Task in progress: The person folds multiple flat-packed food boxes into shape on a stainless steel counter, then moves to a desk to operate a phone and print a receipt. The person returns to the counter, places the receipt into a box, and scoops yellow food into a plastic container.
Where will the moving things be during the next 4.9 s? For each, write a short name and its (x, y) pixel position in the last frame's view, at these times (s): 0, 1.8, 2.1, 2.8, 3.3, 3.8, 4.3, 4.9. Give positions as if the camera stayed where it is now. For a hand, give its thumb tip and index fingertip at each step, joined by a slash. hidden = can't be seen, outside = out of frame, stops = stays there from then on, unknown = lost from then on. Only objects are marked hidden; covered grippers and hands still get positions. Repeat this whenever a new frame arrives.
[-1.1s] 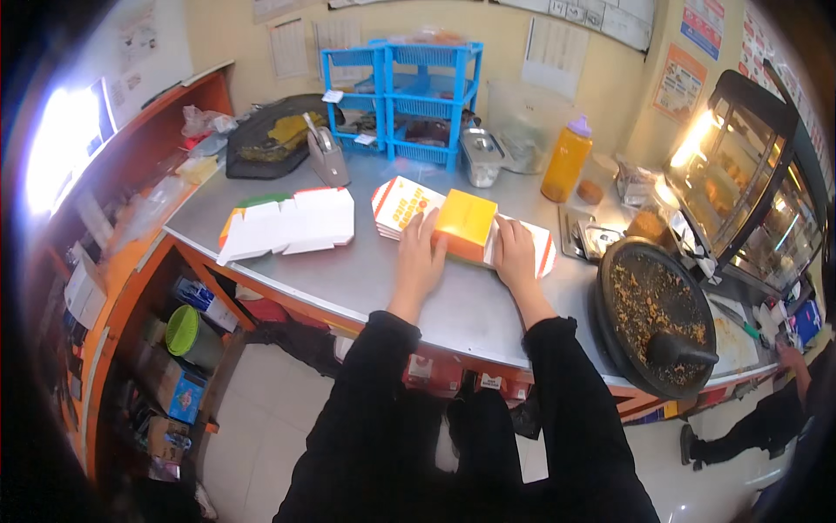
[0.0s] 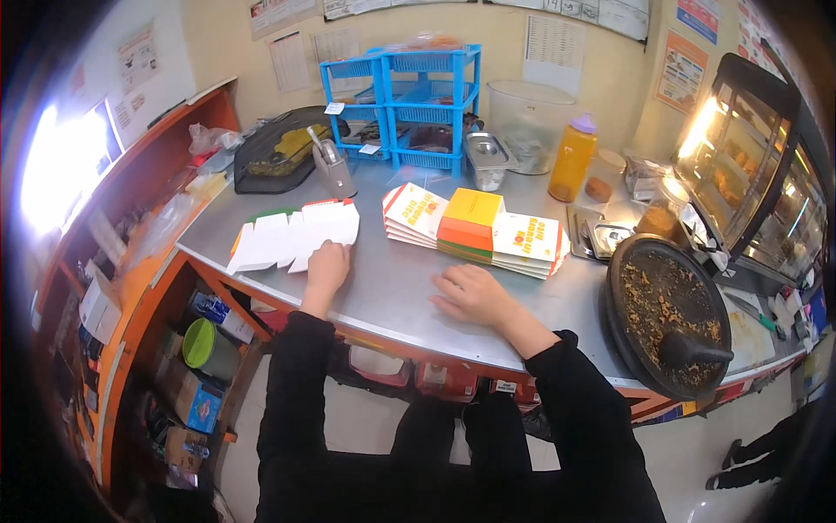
printed cardboard food box: (295, 237) (273, 182) (255, 171) (375, 477) (374, 476) (382, 450) (395, 445) (378, 453)
left hand: (349, 249)/(339, 251) (268, 212)/(257, 203) (280, 234)/(272, 244) (395, 445)/(408, 426) (451, 477)/(449, 457) (452, 467)/(450, 448) (442, 463)/(455, 450) (461, 478)/(462, 471)
right hand: (436, 300)/(439, 283) (440, 298)/(449, 296) (443, 304)/(442, 281) (460, 481)/(443, 487) (450, 488)/(465, 483) (462, 463)/(463, 463) (451, 469)/(459, 468) (463, 488)/(468, 470)

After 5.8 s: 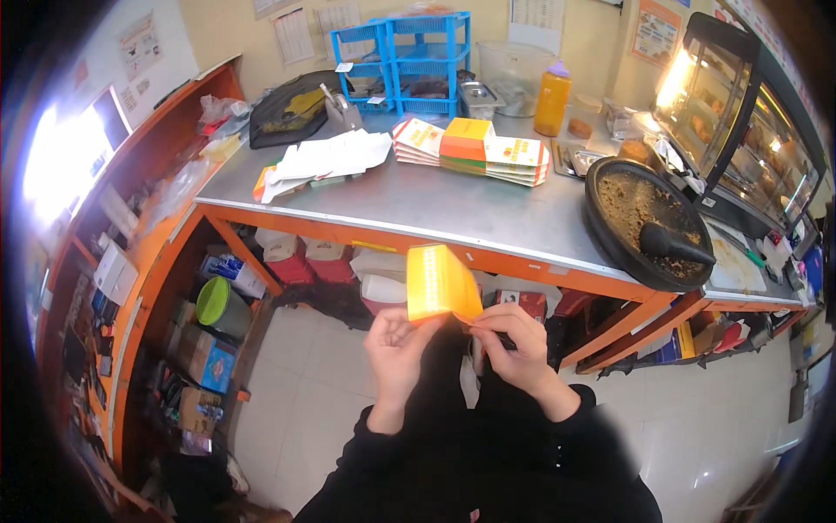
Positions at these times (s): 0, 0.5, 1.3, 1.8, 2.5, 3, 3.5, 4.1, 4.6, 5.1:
printed cardboard food box: (439, 284) (417, 297) (423, 339) (407, 346) (387, 341) (391, 314) (436, 278) (412, 334) (416, 315) (427, 304)
left hand: (429, 325)/(420, 300) (439, 332)/(441, 324) (451, 364)/(456, 354) (453, 363)/(451, 344) (427, 326)/(416, 316) (366, 324)/(361, 305) (440, 361)/(438, 323) (466, 362)/(445, 332) (448, 343)/(444, 330) (446, 331)/(446, 317)
right hand: (476, 330)/(480, 325) (456, 326)/(462, 322) (461, 379)/(480, 352) (461, 373)/(467, 339) (408, 370)/(399, 350) (448, 347)/(433, 337) (420, 352)/(443, 330) (452, 323)/(459, 323) stops

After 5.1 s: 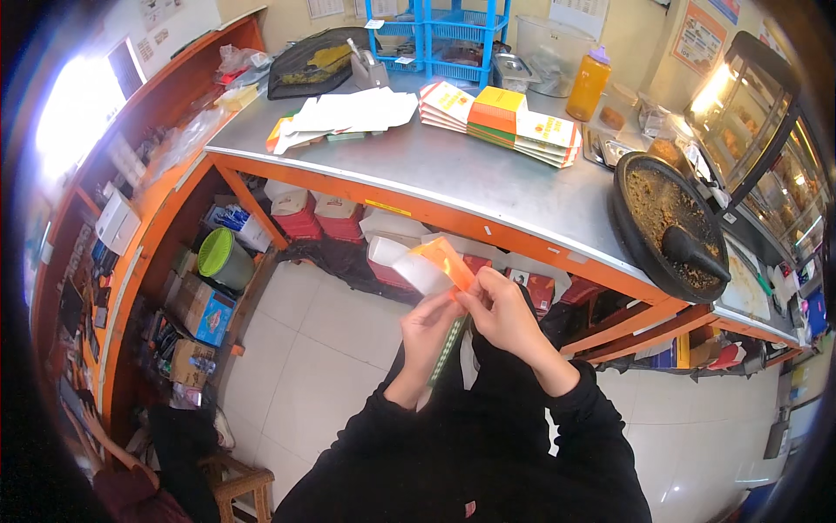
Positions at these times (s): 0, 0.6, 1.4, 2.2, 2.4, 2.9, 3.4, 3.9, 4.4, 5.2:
printed cardboard food box: (439, 275) (428, 295) (434, 307) (413, 298) (397, 315) (391, 336) (440, 300) (441, 269) (421, 320) (411, 322)
left hand: (455, 306)/(457, 291) (456, 315)/(459, 303) (466, 333)/(459, 307) (439, 296)/(440, 287) (445, 303)/(442, 288) (450, 341)/(436, 306) (422, 332)/(452, 304) (433, 320)/(433, 298) (436, 319)/(440, 310) (445, 338)/(453, 330)
right hand: (460, 293)/(477, 298) (457, 303)/(473, 309) (465, 249)/(482, 261) (467, 296)/(470, 286) (461, 298)/(465, 294) (465, 323)/(469, 308) (492, 281)/(497, 252) (472, 327)/(473, 318) (457, 318)/(460, 315) (450, 345)/(458, 309)

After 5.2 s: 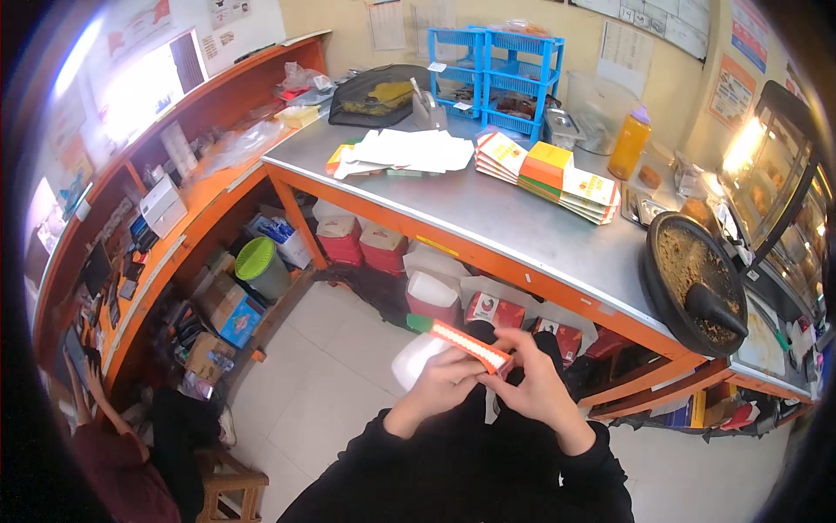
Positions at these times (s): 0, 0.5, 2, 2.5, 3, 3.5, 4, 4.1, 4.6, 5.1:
printed cardboard food box: (451, 350) (464, 316) (439, 284) (452, 321) (487, 380) (493, 382) (503, 391) (502, 386) (499, 353) (501, 270)
left hand: (479, 370)/(489, 363) (459, 352)/(468, 330) (478, 342)/(484, 331) (489, 369)/(493, 363) (507, 376)/(505, 355) (483, 342)/(487, 331) (487, 341)/(496, 342) (489, 342)/(495, 347) (483, 343)/(490, 349) (458, 253)/(465, 235)
right hand: (484, 376)/(496, 344) (518, 339)/(517, 316) (492, 333)/(504, 336) (494, 362)/(506, 363) (520, 359)/(520, 347) (514, 345)/(518, 335) (522, 329)/(524, 358) (532, 322)/(532, 354) (527, 336)/(511, 346) (516, 303)/(502, 280)

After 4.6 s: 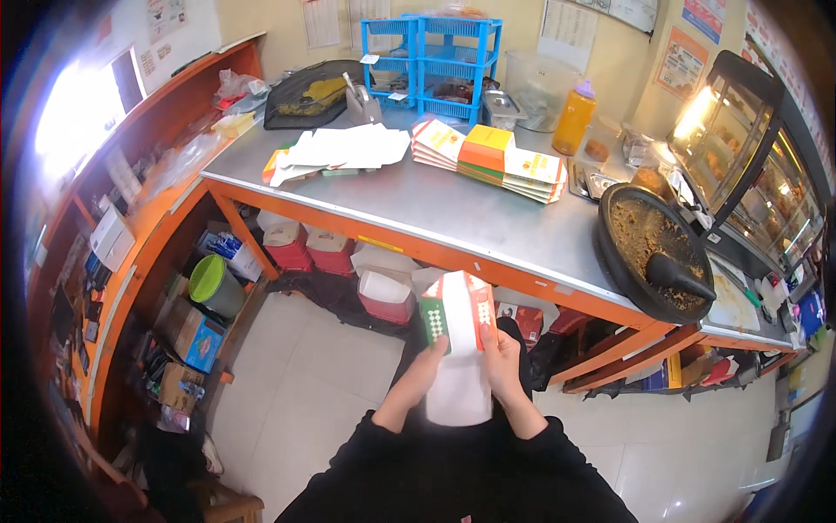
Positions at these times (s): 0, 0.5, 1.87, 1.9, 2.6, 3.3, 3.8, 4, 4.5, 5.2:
printed cardboard food box: (458, 346) (447, 266) (488, 162) (487, 161) (493, 149) stops
printed cardboard food box: (345, 148) (345, 148) (345, 148) (345, 148) (352, 147) (421, 174) (388, 308) (397, 315) (395, 327) (390, 314)
stack of folded food boxes: (487, 156) (487, 156) (483, 184) (484, 184) (488, 163) stops
left hand: (441, 337)/(450, 342) (402, 250)/(407, 230) (471, 150)/(464, 157) (470, 148)/(464, 157) (409, 147)/(398, 137) (408, 240)/(408, 232) (391, 313)/(415, 300) (404, 319)/(419, 303) (456, 361)/(456, 336) (459, 356)/(461, 336)
right hand: (486, 326)/(470, 338) (466, 297)/(451, 273) (488, 168)/(500, 145) (488, 168)/(500, 146) (494, 166)/(505, 141) (429, 226)/(440, 193) (471, 362)/(458, 350) (472, 368)/(462, 355) (463, 362)/(472, 346) (460, 337)/(474, 344)

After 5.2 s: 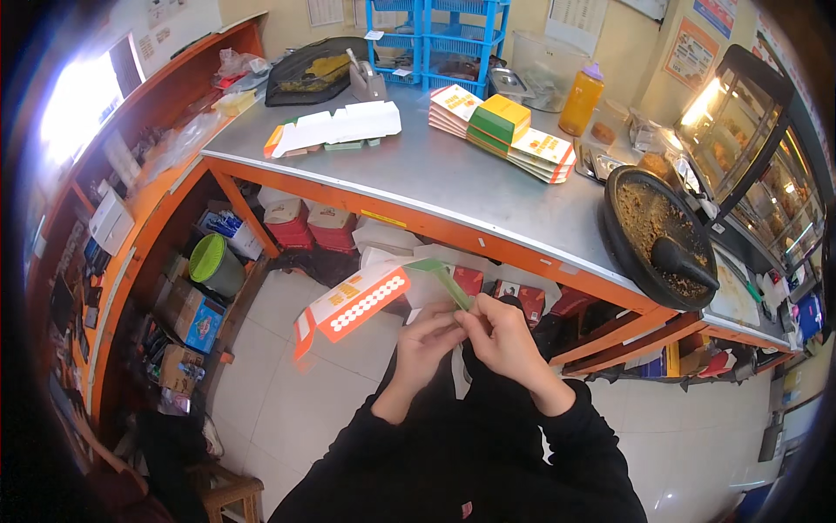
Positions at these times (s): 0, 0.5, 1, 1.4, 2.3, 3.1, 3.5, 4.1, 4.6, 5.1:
printed cardboard food box: (392, 290) (401, 270) (408, 267) (408, 319) (442, 295) (419, 302) (424, 310) (431, 298) (433, 302) (410, 286)
left hand: (461, 334)/(464, 313) (458, 320)/(463, 307) (455, 320)/(465, 310) (459, 336)/(465, 329) (442, 323)/(449, 309) (447, 334)/(448, 315) (448, 340)/(446, 329) (444, 345)/(450, 317) (435, 331)/(441, 299) (446, 319)/(422, 289)
right hand: (463, 313)/(477, 321) (469, 309)/(472, 309) (467, 313)/(473, 312) (466, 339)/(480, 320) (488, 319)/(488, 315) (461, 332)/(462, 322) (464, 349)/(470, 331) (453, 344)/(466, 301) (448, 336)/(457, 298) (434, 341)/(435, 291)

